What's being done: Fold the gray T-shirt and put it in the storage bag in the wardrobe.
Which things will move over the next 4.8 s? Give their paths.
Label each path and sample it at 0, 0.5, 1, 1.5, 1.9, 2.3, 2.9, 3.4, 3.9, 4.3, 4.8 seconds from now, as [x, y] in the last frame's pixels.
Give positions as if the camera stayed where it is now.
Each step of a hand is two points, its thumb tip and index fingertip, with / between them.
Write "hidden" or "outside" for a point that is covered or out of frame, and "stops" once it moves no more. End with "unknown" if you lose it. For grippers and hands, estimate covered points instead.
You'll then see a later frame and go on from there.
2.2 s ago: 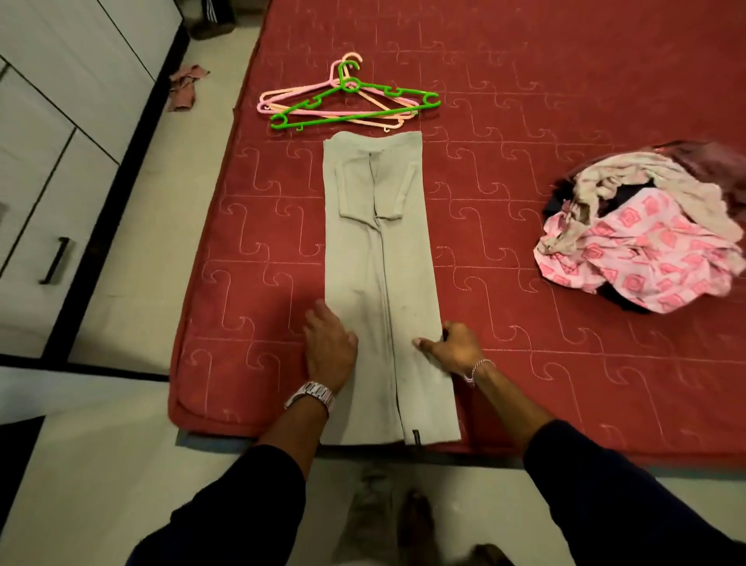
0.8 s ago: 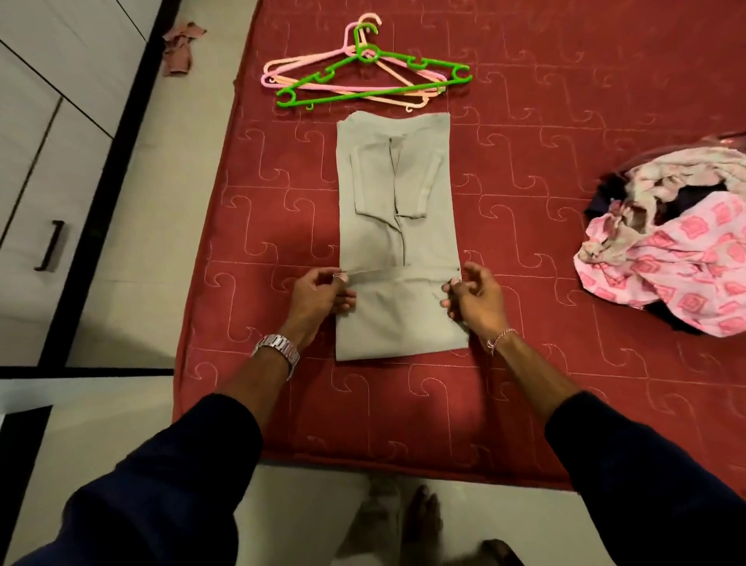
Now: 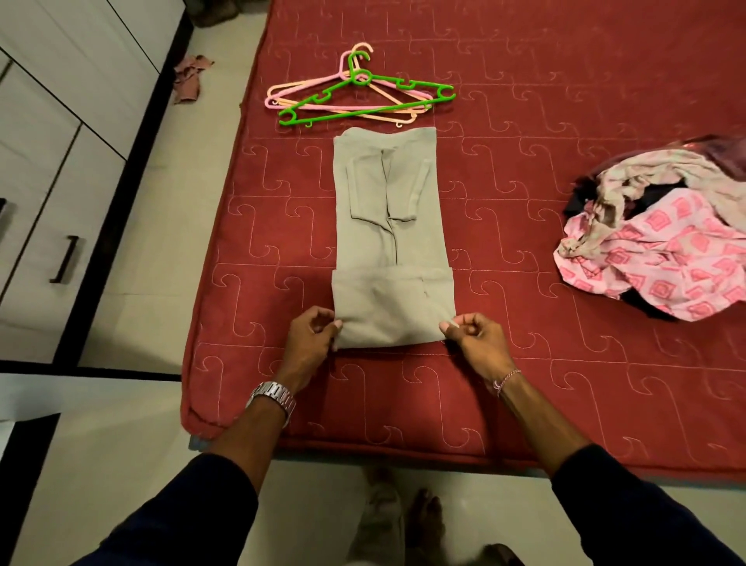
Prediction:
gray T-shirt: [390, 243] [391, 246] [391, 253] [392, 226] [390, 214] [387, 212] [391, 217] [388, 206] [392, 210] [392, 211] [382, 209]
left hand: [339, 324]/[337, 322] [341, 325]/[329, 334] [341, 340]/[340, 346] [343, 261]/[341, 269] [343, 218]/[340, 218] [383, 246]/[375, 213] [361, 294]/[354, 243] [333, 272]/[338, 245] [335, 204]/[335, 220] [342, 181]/[339, 198] [349, 194]/[326, 204]
right hand: [442, 328]/[453, 328] [439, 333]/[473, 328] [456, 342]/[468, 341] [466, 272]/[462, 280] [442, 208]/[442, 218] [410, 238]/[418, 214] [423, 287]/[428, 244] [446, 266]/[435, 245] [445, 203]/[447, 220] [445, 173]/[450, 193] [385, 194]/[390, 168]

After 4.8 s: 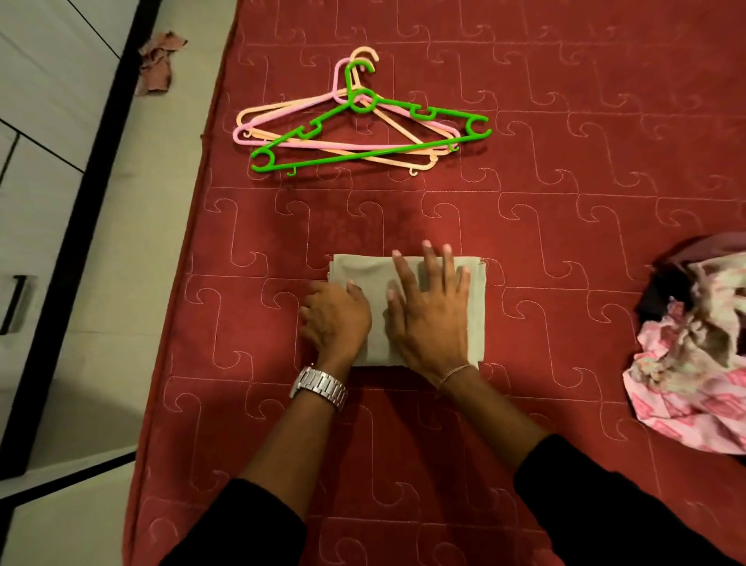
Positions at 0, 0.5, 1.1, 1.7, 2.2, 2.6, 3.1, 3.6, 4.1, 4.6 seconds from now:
gray T-shirt: [390, 306] [392, 305] [386, 324] [431, 380] [433, 375] [429, 374] [404, 391] outside hidden hidden
left hand: [346, 281]/[315, 289] [354, 283]/[347, 283] [291, 269]/[313, 293] [362, 337]/[352, 340] [353, 321]/[349, 324] [374, 360]/[353, 363] [336, 354]/[356, 360] outside unknown
right hand: [396, 291]/[403, 253] [367, 299]/[401, 270] [423, 313]/[411, 294] [489, 336]/[505, 324] [492, 319]/[504, 321] [488, 344]/[502, 368] [469, 352]/[471, 370] [308, 547]/[296, 453] unknown

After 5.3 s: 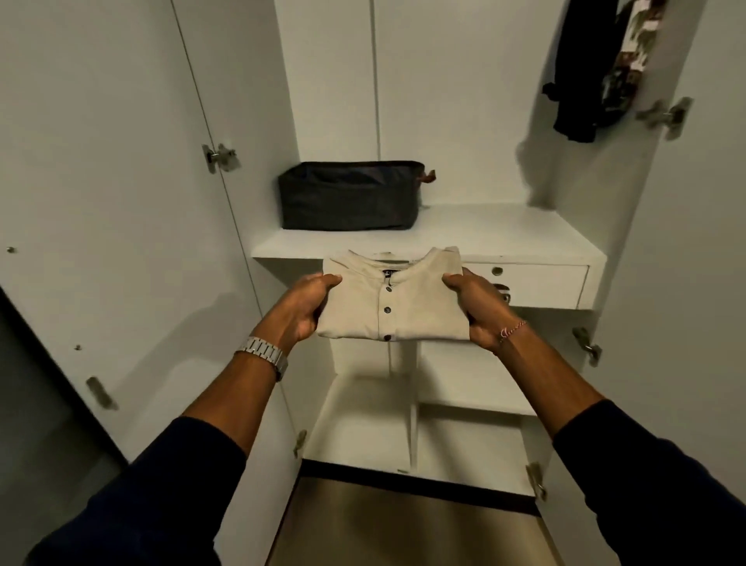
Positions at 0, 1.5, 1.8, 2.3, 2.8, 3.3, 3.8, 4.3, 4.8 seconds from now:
gray T-shirt: [392, 299] [371, 191] [375, 195] [376, 199] [374, 198] [377, 180] hidden hidden hidden
left hand: [341, 281]/[349, 280] [352, 190]/[350, 196] [356, 201]/[355, 205] [370, 200]/[368, 195] [366, 206]/[365, 199] [360, 191]/[367, 197] [369, 176]/[366, 176] [378, 174]/[378, 160] [434, 208]/[439, 186]
right hand: [446, 278]/[437, 268] [393, 181]/[396, 182] [403, 190]/[398, 181] [384, 204]/[389, 196] [388, 205]/[392, 198] [413, 168]/[418, 165] [403, 164]/[410, 166] [398, 162]/[405, 162] [453, 208]/[462, 190]

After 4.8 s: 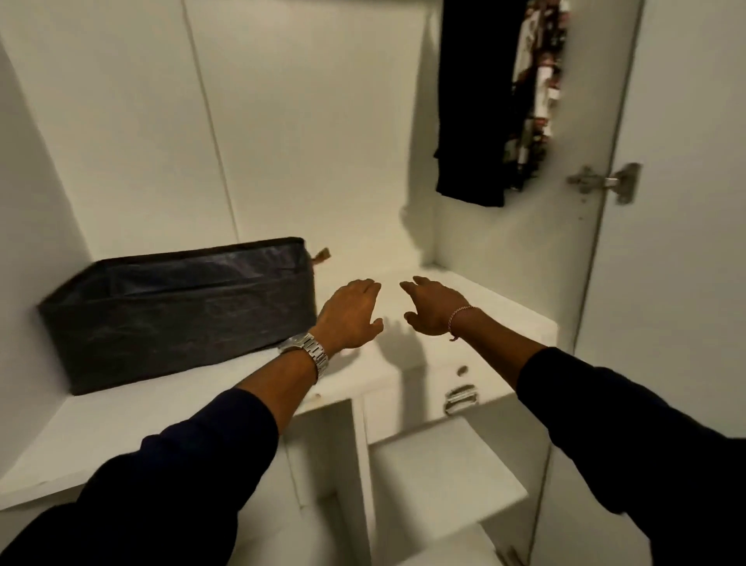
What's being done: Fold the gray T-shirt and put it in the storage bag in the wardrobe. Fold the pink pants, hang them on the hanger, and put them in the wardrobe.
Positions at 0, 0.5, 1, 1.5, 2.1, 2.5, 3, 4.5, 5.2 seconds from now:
left hand: [383, 319]/[376, 284] [714, 492]/[696, 429] unknown
right hand: [408, 313]/[406, 283] outside unknown

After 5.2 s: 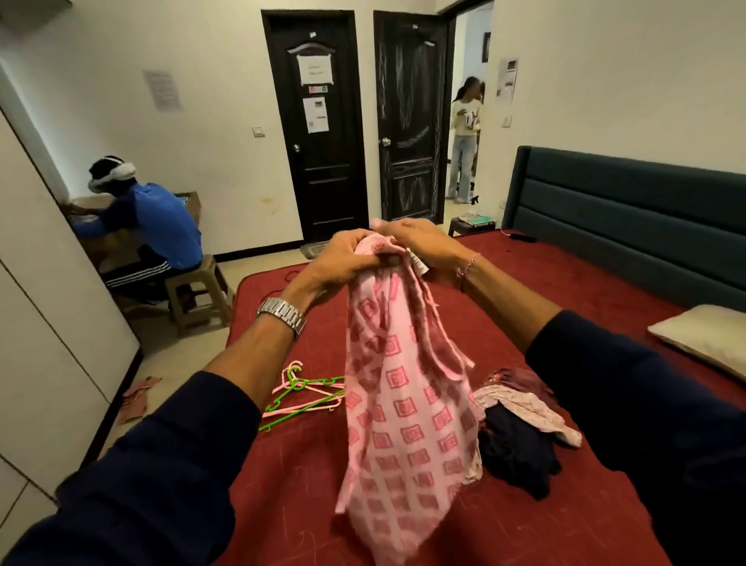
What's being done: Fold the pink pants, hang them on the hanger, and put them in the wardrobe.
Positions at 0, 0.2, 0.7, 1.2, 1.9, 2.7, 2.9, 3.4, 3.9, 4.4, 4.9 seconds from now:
pink patterned pants: [402, 397] [400, 413] [390, 374] [390, 332] [404, 313] [385, 292] [382, 312] [364, 397] [394, 403] [464, 446] [367, 473]
left hand: [393, 264]/[389, 248] [382, 265]/[384, 262] [354, 237]/[339, 204] [335, 215]/[332, 201] [312, 171]/[287, 182] [280, 125]/[283, 100] [281, 150]/[273, 153] [292, 183]/[293, 180] [374, 241]/[380, 229] [403, 261]/[398, 257] [343, 260]/[352, 237]
right hand: [370, 230]/[377, 249] [372, 292]/[374, 256] [418, 269]/[435, 258] [433, 205]/[445, 205] [474, 153]/[490, 161] [458, 119]/[486, 98] [457, 144]/[475, 128] [446, 263]/[383, 231] [387, 258]/[398, 252] [398, 231]/[400, 246] [416, 286]/[414, 276]

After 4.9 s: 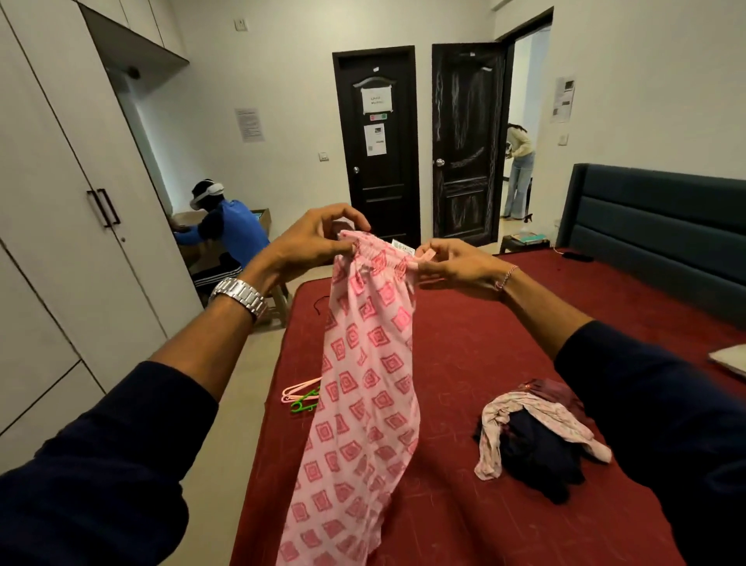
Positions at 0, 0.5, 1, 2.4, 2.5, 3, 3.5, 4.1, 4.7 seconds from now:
pink patterned pants: [364, 397] [409, 420] [382, 415] [435, 417] [417, 468] [377, 534] [359, 518] [382, 519] [404, 517]
left hand: [357, 248]/[365, 233] [368, 279]/[357, 280] [371, 251]/[363, 255] [300, 363]/[307, 367] [297, 420]/[300, 426] [286, 500]/[280, 509] [275, 493]/[264, 498] [378, 485]/[379, 477] [436, 469]/[432, 473]
right hand: [411, 270]/[413, 265] [376, 258]/[388, 278] [418, 340]/[437, 386] [423, 333]/[426, 334] [404, 383]/[406, 382] [370, 457]/[368, 454] [361, 437]/[356, 435] [435, 488]/[435, 481] [489, 488]/[488, 492]

